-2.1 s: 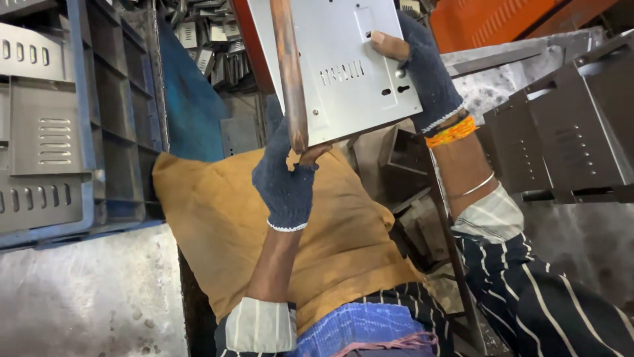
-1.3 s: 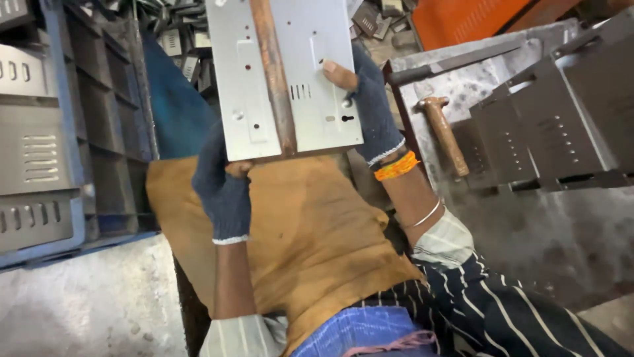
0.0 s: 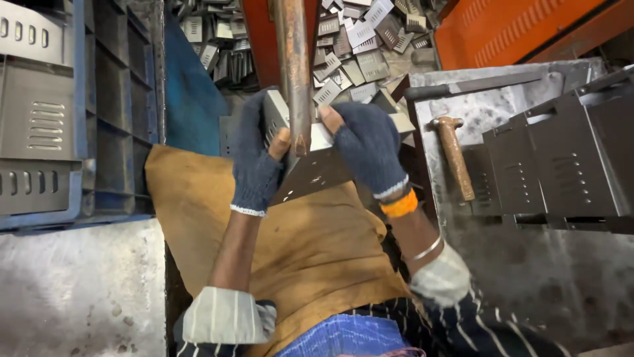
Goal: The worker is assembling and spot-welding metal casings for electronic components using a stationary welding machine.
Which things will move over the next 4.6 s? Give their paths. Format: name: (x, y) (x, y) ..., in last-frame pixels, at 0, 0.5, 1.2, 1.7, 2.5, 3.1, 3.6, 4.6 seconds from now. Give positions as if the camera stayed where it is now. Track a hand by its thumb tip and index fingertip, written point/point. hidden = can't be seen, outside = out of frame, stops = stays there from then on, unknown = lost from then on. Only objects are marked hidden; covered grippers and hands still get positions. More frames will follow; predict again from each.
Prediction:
folded sheet-metal casing with vent slots: (322, 149) (352, 116) (357, 116) (361, 110) (290, 185) (226, 161) (214, 121) (230, 111)
left hand: (287, 130)/(262, 96) (299, 153)/(266, 75) (301, 156)/(280, 85) (232, 136)/(280, 85) (227, 201)/(218, 204) (279, 142)/(255, 169) (284, 119)/(258, 131) (281, 124)/(270, 116)
right hand: (329, 103)/(338, 105) (319, 96)/(340, 116) (324, 105)/(344, 122) (331, 108)/(344, 118) (382, 161)/(375, 158) (347, 164)/(346, 133) (308, 163)/(325, 98) (311, 156)/(323, 100)

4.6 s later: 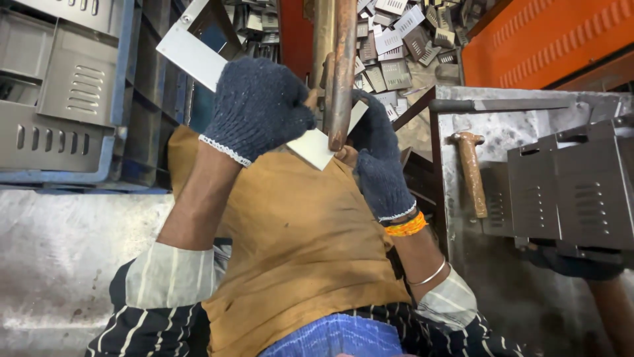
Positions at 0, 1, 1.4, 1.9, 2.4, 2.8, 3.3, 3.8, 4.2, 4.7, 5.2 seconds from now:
folded sheet-metal casing with vent slots: (258, 94) (257, 93) (256, 92) (266, 157) (259, 165) (241, 119) (250, 101) (259, 102) (274, 81) (266, 90) (249, 181)
left hand: (306, 114)/(296, 105) (308, 98)/(286, 110) (303, 100)/(287, 104) (321, 148)/(305, 158) (310, 159)/(291, 170) (300, 114)/(284, 126) (302, 117)/(291, 112) (309, 120)/(295, 107) (320, 97)/(306, 86) (317, 100)/(300, 97) (301, 177)/(284, 183)
right hand: (331, 150)/(351, 96) (331, 147)/(352, 93) (338, 139)/(360, 86) (428, 102)/(424, 83) (409, 103)/(410, 91) (329, 160)/(351, 104) (325, 159)/(353, 99) (333, 154)/(356, 100) (393, 105)/(371, 83) (357, 139)/(374, 85) (332, 205)/(347, 138)

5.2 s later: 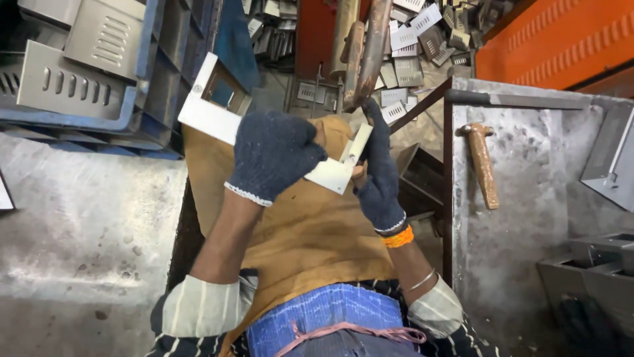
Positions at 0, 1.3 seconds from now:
folded sheet-metal casing with vent slots: (272, 139) (488, 194)
left hand: (324, 141)/(305, 146) (513, 236)/(522, 205)
right hand: (356, 168)/(375, 105) (597, 156)/(566, 184)

